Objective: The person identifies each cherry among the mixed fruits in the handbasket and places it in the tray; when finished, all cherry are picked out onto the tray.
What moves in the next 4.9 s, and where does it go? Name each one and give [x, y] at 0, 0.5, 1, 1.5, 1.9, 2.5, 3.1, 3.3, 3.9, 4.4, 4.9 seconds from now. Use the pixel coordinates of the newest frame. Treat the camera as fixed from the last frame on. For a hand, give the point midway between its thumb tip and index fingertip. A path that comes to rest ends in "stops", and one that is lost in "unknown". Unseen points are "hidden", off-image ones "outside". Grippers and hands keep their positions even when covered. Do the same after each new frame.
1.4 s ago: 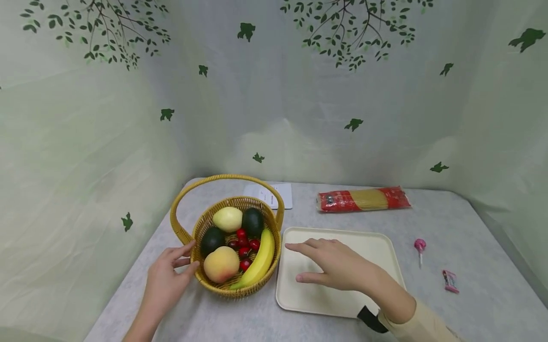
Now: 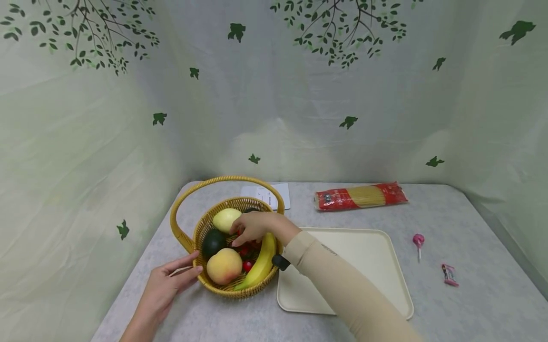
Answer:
dark red cherry: hidden hidden hidden hidden hidden hidden hidden hidden [255, 235] [275, 235] [299, 238]
right hand: [224, 239] [225, 242] [226, 247] [230, 248] [229, 247] [230, 233] [236, 238] [237, 237] [242, 239] [262, 242] [287, 241]

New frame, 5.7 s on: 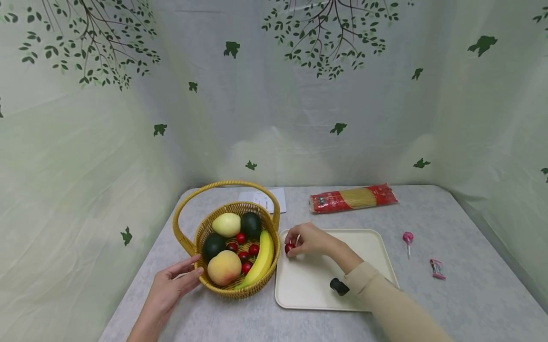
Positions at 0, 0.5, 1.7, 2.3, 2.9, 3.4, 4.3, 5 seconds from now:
right hand: [280, 251] [278, 252] [276, 233] [254, 239] [228, 242] [223, 242] [222, 246] [226, 250]

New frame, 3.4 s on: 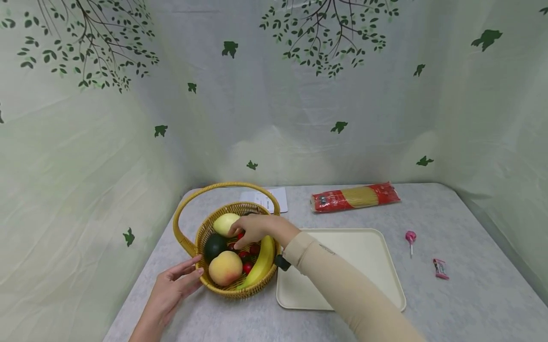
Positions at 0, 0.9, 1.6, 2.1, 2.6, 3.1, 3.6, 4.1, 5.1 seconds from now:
red cherry: [241, 237] hidden hidden [238, 246] [240, 244] [240, 235] [242, 235] [252, 233] [282, 234]
right hand: [224, 243] [223, 247] [227, 251] [232, 249] [233, 247] [231, 240] [231, 239] [242, 238] [272, 239]

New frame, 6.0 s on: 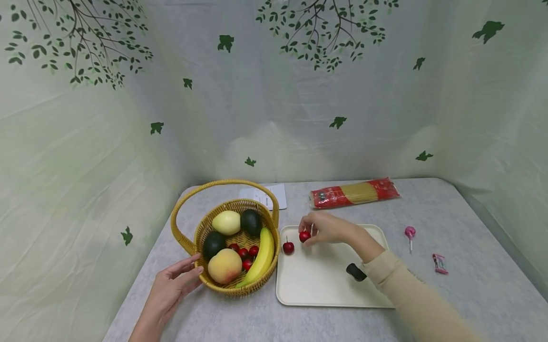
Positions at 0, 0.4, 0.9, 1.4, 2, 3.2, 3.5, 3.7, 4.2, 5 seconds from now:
right hand: [295, 240] [295, 246] [294, 249] [293, 249] [292, 244] [238, 245] [226, 245] [222, 245] [222, 243] [222, 249]

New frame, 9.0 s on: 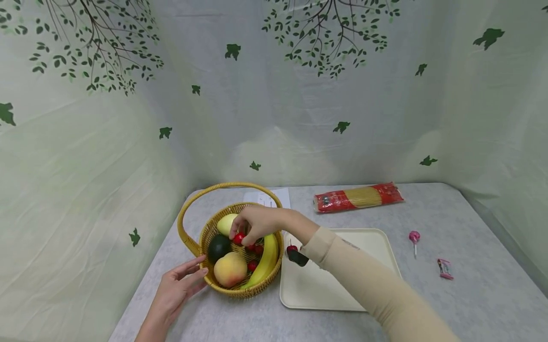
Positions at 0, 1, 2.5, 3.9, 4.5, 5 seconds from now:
red cherry: [239, 237] [262, 234] [320, 237] [317, 248] stops
right hand: [230, 241] [251, 240] [311, 238] [309, 244] [281, 237] [249, 244]

